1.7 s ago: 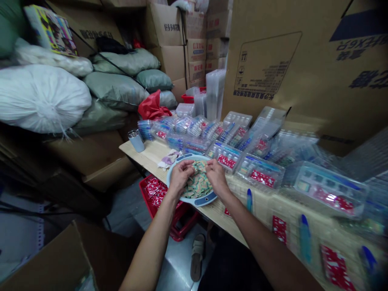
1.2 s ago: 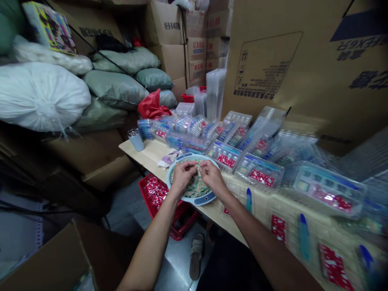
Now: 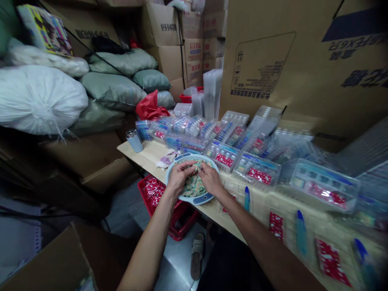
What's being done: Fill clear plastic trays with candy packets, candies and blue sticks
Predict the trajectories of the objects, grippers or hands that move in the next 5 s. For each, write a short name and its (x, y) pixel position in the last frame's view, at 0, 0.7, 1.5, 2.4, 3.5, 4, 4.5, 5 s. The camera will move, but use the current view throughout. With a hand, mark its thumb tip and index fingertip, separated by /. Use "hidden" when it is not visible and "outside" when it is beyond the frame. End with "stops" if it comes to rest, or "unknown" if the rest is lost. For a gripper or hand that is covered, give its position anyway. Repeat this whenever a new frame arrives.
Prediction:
small beige-green candy packets: (198, 167) (231, 173) (240, 185) (239, 183) (240, 188) (240, 188) hidden hidden
left hand: (198, 168)/(197, 163) (229, 179)/(234, 175) (238, 187)/(239, 182) (238, 184)/(241, 179) (239, 186)/(240, 184) (238, 184)/(238, 183) (200, 174)/(202, 169) (196, 166)/(199, 168)
right hand: (200, 171)/(200, 173) (247, 223)/(238, 210) (251, 233)/(243, 215) (249, 232)/(243, 216) (250, 233)/(243, 217) (251, 233)/(243, 217) (245, 202)/(237, 193) (218, 178)/(211, 172)

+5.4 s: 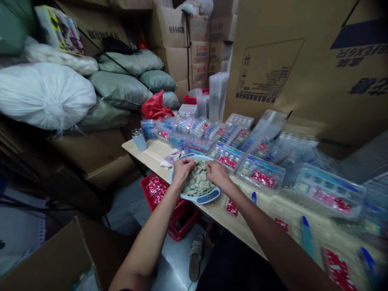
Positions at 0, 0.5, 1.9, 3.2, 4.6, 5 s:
small beige-green candy packets: hidden (203, 164) (203, 165) (200, 169) (269, 193) (280, 203)
left hand: (196, 162)/(196, 161) (204, 166)/(206, 163) (204, 165)/(203, 164) (201, 172)/(199, 172) (273, 199)/(276, 194) (276, 205)/(281, 205)
right hand: (208, 169)/(205, 167) (205, 166)/(202, 160) (210, 166)/(208, 165) (210, 161)/(210, 163) (292, 244)/(279, 236) (288, 257)/(273, 238)

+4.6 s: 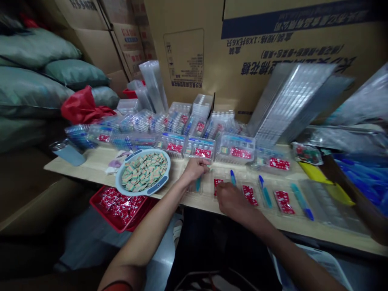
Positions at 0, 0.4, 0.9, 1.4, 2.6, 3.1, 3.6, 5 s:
small beige-green candy packets: (206, 167) (217, 171) (217, 173) hidden (216, 176) stops
left hand: (209, 170)/(211, 165) (214, 173)/(217, 172) (213, 172)/(216, 173) (217, 181)/(216, 182) (144, 164)/(143, 164) (138, 161)/(140, 159) stops
right hand: (222, 197)/(217, 195) (221, 207)/(214, 198) (219, 207)/(214, 198) (221, 208)/(214, 200) (152, 172)/(150, 167) (144, 165)/(145, 164) (144, 164)/(146, 163) (148, 162)/(148, 161)

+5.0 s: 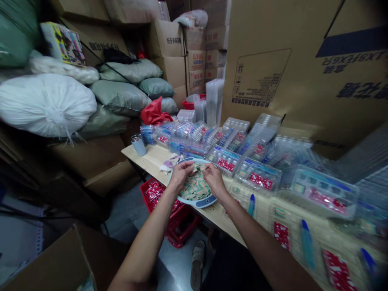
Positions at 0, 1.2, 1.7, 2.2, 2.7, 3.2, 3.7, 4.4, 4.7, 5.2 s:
small beige-green candy packets: (195, 167) (197, 166) (256, 176) (333, 221) (333, 225) (329, 228) (329, 230) (330, 235) stops
left hand: (197, 166)/(195, 163) (200, 168)/(198, 162) (264, 182)/(257, 171) (336, 230)/(339, 228) (327, 223)/(334, 229) (328, 228)/(330, 232) (327, 226)/(332, 229) (334, 238)/(332, 241) (276, 209)/(278, 211) (199, 178)/(203, 178)
right hand: (202, 169)/(201, 168) (210, 176)/(206, 165) (265, 200)/(258, 178) (328, 287)/(315, 250) (328, 290)/(315, 251) (326, 290)/(314, 251) outside/(314, 250) outside/(314, 251) (325, 277)/(311, 250) (261, 218)/(250, 202)

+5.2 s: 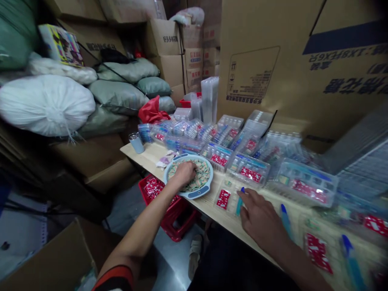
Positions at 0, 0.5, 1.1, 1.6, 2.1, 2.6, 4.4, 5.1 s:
right hand: (246, 207)/(238, 193) (204, 171)/(198, 164) (198, 165)/(193, 165) (198, 168)/(194, 167) (198, 165)/(193, 164) (197, 166)/(194, 166) (202, 163)/(201, 162) (196, 166)/(196, 165)

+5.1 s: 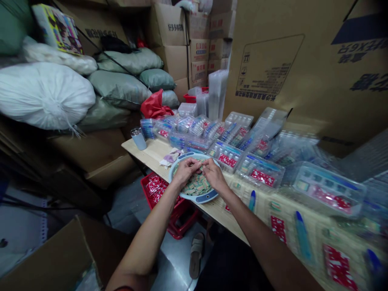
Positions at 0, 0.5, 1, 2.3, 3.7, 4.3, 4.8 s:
small beige-green candy packets: (202, 165) (202, 165) (204, 166) (195, 162) (195, 159) (373, 218) outside
left hand: (203, 163)/(199, 165) (201, 163)/(201, 161) (205, 167)/(202, 165) (198, 162)/(197, 159) (198, 160)/(197, 152) outside/(364, 209) outside
right hand: (204, 166)/(203, 165) (206, 165)/(203, 162) (206, 166)/(200, 164) (203, 173)/(195, 160) (235, 197)/(222, 183) outside outside

